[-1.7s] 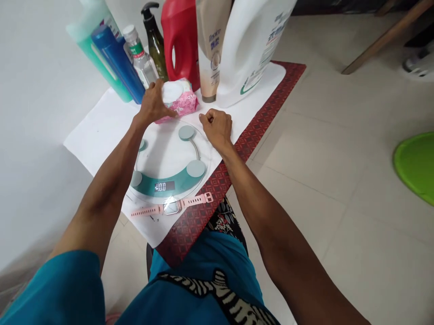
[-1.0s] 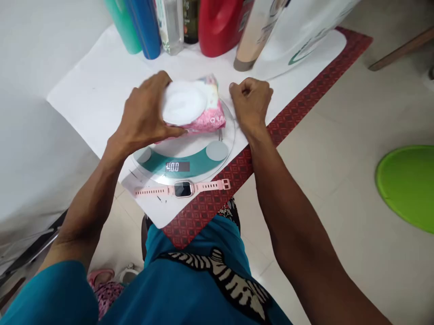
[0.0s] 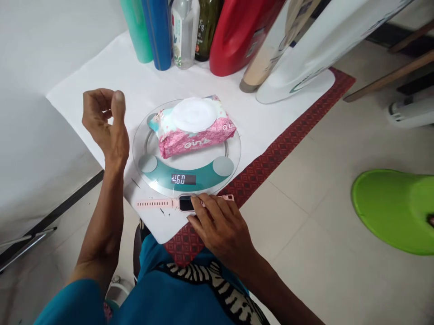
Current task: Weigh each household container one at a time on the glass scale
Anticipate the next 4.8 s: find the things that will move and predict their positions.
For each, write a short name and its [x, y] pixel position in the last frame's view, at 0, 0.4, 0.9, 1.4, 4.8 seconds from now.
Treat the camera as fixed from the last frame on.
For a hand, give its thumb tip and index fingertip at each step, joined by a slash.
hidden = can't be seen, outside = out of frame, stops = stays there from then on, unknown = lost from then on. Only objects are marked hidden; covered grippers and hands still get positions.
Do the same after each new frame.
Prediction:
pink wet wipes pack: [195, 126] [198, 123] [110, 68] [82, 58] [74, 52]
pink smartwatch: [187, 203] [187, 203] [189, 203] [184, 209] [203, 243]
left hand: [122, 94]/[117, 100] [199, 153]/[187, 102] [126, 102]/[72, 65] [100, 72]/[63, 55] [150, 95]/[143, 91]
right hand: [193, 207]/[191, 198] [200, 207]/[190, 200] [203, 213]/[191, 208] [191, 212]/[189, 202] [228, 218]/[163, 230]

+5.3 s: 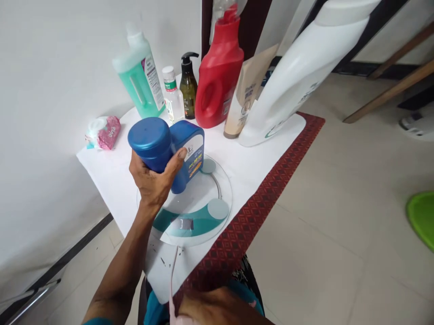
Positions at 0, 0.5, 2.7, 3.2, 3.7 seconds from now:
pink smartwatch: [174, 302] hidden hidden outside [182, 313]
blue plastic bottle: [171, 152] [118, 131] [104, 117] stops
clear bottle with green label: [173, 97] [173, 97] [140, 112] [176, 158] [179, 157]
left hand: [183, 149]/[162, 153] [98, 111]/[88, 124] [159, 121]/[142, 116] [193, 174]/[177, 154] [149, 175]/[145, 159]

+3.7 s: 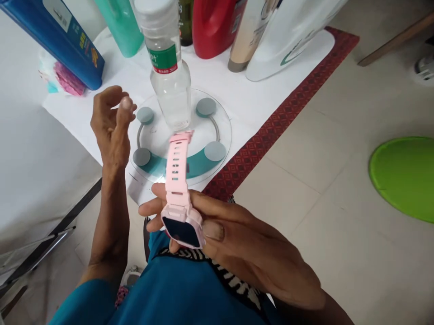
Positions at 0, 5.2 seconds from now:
red detergent jug: [217, 27] outside
left hand: [130, 101]/[124, 89] outside/[102, 73]

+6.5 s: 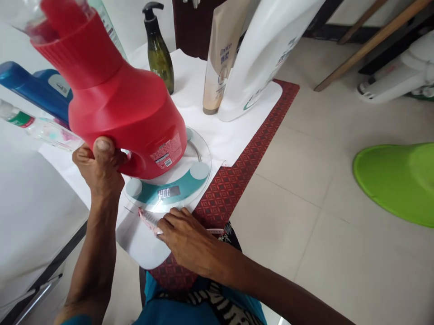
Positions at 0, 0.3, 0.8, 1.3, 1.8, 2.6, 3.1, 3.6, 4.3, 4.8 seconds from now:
pink smartwatch: [160, 229] [156, 229] [159, 240] [163, 237] stops
red detergent jug: [125, 113] [128, 115] [131, 117] [125, 116] [126, 118] [44, 128] [30, 102] stops
bottle of green liquid: [108, 27] [108, 27] [108, 27] [108, 27] [108, 27] [108, 27] [108, 27] [99, 38] [80, 25] [124, 105]
left hand: [100, 135]/[99, 163] [98, 137]/[105, 160] [60, 155]/[96, 151] [79, 141]/[101, 145] [102, 135]/[112, 157] [31, 130]/[46, 158] [56, 113]/[5, 111] [86, 23]/[81, 36] [60, 32]/[52, 69] [112, 124]/[99, 151]
right hand: [163, 235]/[156, 233] [162, 239]/[155, 235] [159, 235]/[156, 236] [192, 204]/[200, 222] [212, 166]/[218, 188] [209, 164]/[220, 187] [211, 165]/[217, 187] [217, 164]/[220, 187] stops

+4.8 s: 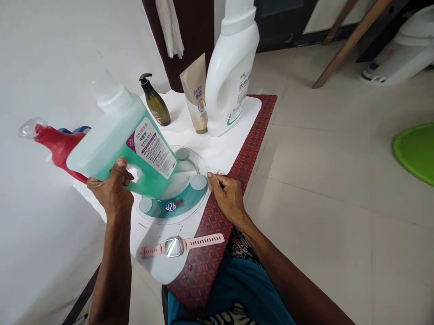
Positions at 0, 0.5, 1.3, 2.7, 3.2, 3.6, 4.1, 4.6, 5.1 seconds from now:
bottle of green liquid: [129, 146] [130, 150] [132, 150] [110, 112] stops
dark olive pump bottle: [157, 103] [157, 103] [157, 103] [157, 103] [157, 101] [145, 107] [146, 159] [153, 159] [153, 159]
left hand: [125, 156]/[117, 175] [92, 188]/[104, 185] [127, 159]/[125, 174] [135, 98]/[93, 83] [167, 101]/[152, 99] [161, 109]/[143, 107] [170, 167]/[148, 161] [137, 174]/[128, 163] [116, 199]/[117, 199]
right hand: [207, 172]/[214, 193] [199, 138]/[205, 159] [180, 135]/[187, 146] stops

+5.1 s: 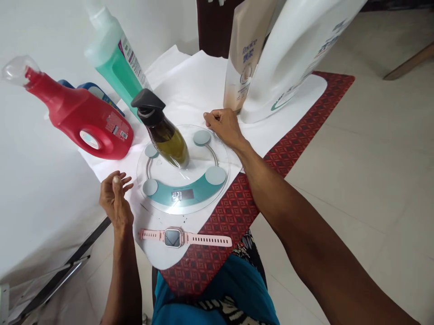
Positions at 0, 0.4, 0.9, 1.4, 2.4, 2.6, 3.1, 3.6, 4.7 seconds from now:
dark olive pump bottle: [167, 137] [167, 137] [105, 121] [124, 109] [131, 119] stops
large white detergent jug: [295, 56] [295, 56] [295, 56] [295, 56] [295, 56] [306, 18] [328, 81] [201, 116] [175, 135]
left hand: [117, 176]/[119, 175] [177, 164]/[145, 131] [152, 136]/[110, 119] [144, 117]/[114, 101] [129, 137]/[136, 150] [129, 141]/[136, 152] [138, 143]/[141, 155] [139, 145]/[144, 155] [141, 150]/[145, 158]
right hand: [205, 114]/[208, 128] [205, 114]/[208, 128] [203, 115]/[207, 128] [204, 114]/[207, 127] [249, 76]/[268, 74] [246, 57]/[264, 61] [333, 66]/[342, 109] [144, 151]/[209, 177] [236, 173]/[243, 166]

